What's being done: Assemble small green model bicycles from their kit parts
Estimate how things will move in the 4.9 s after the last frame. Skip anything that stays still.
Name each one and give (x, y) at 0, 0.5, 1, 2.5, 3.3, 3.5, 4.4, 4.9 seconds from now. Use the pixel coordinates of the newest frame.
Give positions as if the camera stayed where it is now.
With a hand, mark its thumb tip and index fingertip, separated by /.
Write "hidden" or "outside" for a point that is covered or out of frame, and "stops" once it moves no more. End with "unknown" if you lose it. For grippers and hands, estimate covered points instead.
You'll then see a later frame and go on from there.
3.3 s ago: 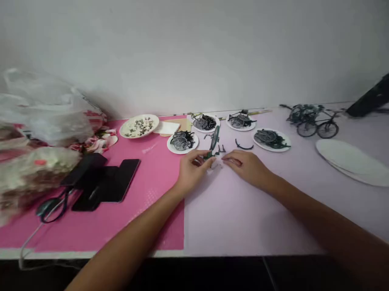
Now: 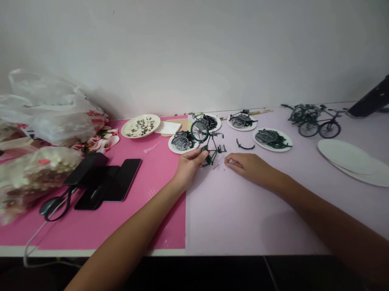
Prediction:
partly assembled green model bicycle: (207, 143) (216, 149) (219, 151) (221, 152) (214, 147) (213, 149) (216, 151) (217, 152)
small thin screwdriver: hidden (238, 161) (237, 162) (238, 162) (234, 157) (233, 159) stops
left hand: (210, 152)/(207, 158) (220, 159)/(218, 156) (223, 161)/(220, 155) (224, 163)/(222, 158) (217, 156)/(215, 156) (217, 156)/(215, 155) (219, 158)/(217, 155) (221, 159)/(218, 155)
right hand: (228, 164)/(227, 166) (226, 161)/(225, 161) (223, 162)/(223, 161) (222, 162)/(223, 162) (253, 149)/(237, 158) (244, 150)/(229, 161) (225, 160)/(219, 158) (226, 160)/(220, 157)

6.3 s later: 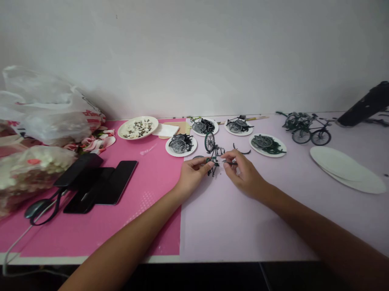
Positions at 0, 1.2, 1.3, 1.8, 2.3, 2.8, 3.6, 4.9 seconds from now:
right hand: (225, 165)/(222, 160) (222, 167)/(223, 164) (222, 167)/(223, 163) (222, 165)/(224, 169) (222, 166)/(223, 165) (223, 161)/(230, 173) stops

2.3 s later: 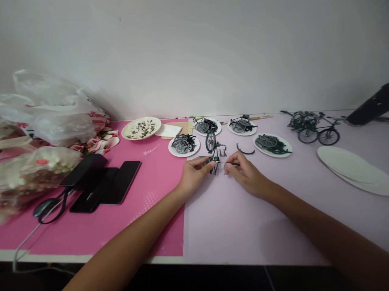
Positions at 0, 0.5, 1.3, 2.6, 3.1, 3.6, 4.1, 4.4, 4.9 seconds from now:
partly assembled green model bicycle: (213, 154) (215, 155) (215, 155) (216, 154) (217, 154) (214, 151) (220, 158) (223, 160) (225, 159)
left hand: (217, 162)/(215, 157) (219, 164)/(217, 158) (219, 164)/(218, 161) (220, 164)/(217, 159) (221, 166)/(218, 159) (216, 163)/(211, 159) (224, 173)/(218, 167) (226, 177)/(219, 168) (223, 174)/(223, 166)
right hand: (226, 166)/(227, 165) (227, 161)/(234, 173) (227, 164)/(234, 172) (228, 164)/(235, 173) (230, 161)/(237, 177) (229, 161)/(226, 166) (222, 167)/(226, 169) (223, 163)/(223, 165) (226, 159)/(233, 170)

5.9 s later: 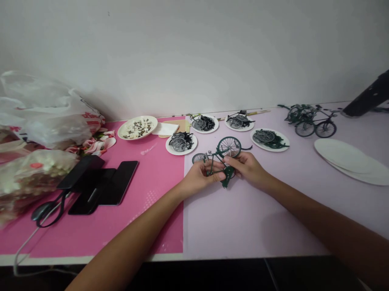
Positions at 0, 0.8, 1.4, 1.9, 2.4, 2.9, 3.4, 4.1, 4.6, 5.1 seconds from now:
partly assembled green model bicycle: (222, 161) (207, 149) (207, 147) (206, 148) (209, 150) (209, 150) (209, 149) (210, 149) (206, 148) (208, 147)
small thin screwdriver: hidden (230, 158) (232, 161) (232, 166) (236, 160) (236, 162) stops
left hand: (230, 178)/(224, 170) (221, 166)/(210, 159) (216, 164)/(208, 157) (219, 163)/(208, 160) (221, 165)/(210, 162) (218, 164)/(212, 162) (224, 164)/(210, 159) (222, 165)/(210, 162) (220, 162)/(207, 158) (218, 161)/(208, 157)
right hand: (223, 158)/(228, 168) (219, 161)/(220, 158) (219, 162)/(221, 162) (219, 168)/(222, 169) (224, 159)/(221, 158) (222, 162)/(221, 163) (221, 165)/(222, 166) (219, 166)/(225, 163) (220, 164)/(224, 168) (223, 160)/(227, 167)

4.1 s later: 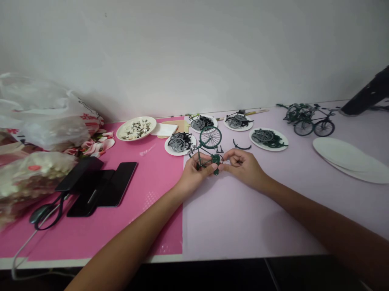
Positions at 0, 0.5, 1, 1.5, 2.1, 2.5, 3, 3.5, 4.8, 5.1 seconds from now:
right hand: (218, 166)/(224, 163) (219, 164)/(223, 168) (222, 160)/(226, 166) (221, 166)/(219, 160) (221, 167)/(220, 163) (221, 166)/(220, 164) (222, 166)/(220, 165) (221, 165)/(219, 164) (221, 165)/(216, 163) (221, 165)/(216, 163)

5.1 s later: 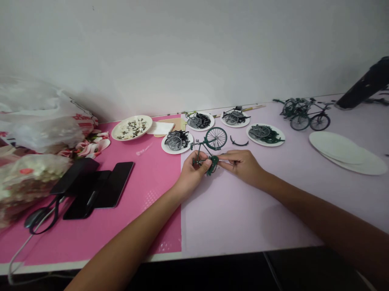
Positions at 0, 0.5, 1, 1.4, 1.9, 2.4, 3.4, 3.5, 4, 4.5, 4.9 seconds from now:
partly assembled green model bicycle: (210, 150) (210, 151) (210, 151) (210, 151) (207, 149) (206, 147) (204, 146) (202, 146) (203, 145) (204, 146) (200, 146)
small thin screwdriver: (230, 162) (230, 162) (230, 162) (230, 161) (235, 156) (234, 144) (228, 149) (227, 151) (229, 158) (224, 160) (217, 160)
left hand: (215, 159)/(205, 161) (215, 159)/(205, 161) (215, 160)/(204, 161) (215, 159)/(204, 161) (217, 163)/(204, 159) (216, 164)/(205, 154) (215, 162)/(209, 151) (214, 161)/(208, 150) (215, 160)/(208, 149) (214, 159)/(208, 154) (210, 158)/(206, 158)
right hand: (218, 162)/(213, 160) (219, 163)/(213, 161) (218, 164)/(212, 162) (217, 164)/(212, 158) (225, 158)/(218, 152) (231, 146)/(232, 147) (227, 151)/(222, 149) (225, 153)/(221, 152) (221, 158)/(216, 158) (219, 160)/(215, 161) (217, 160)/(215, 162)

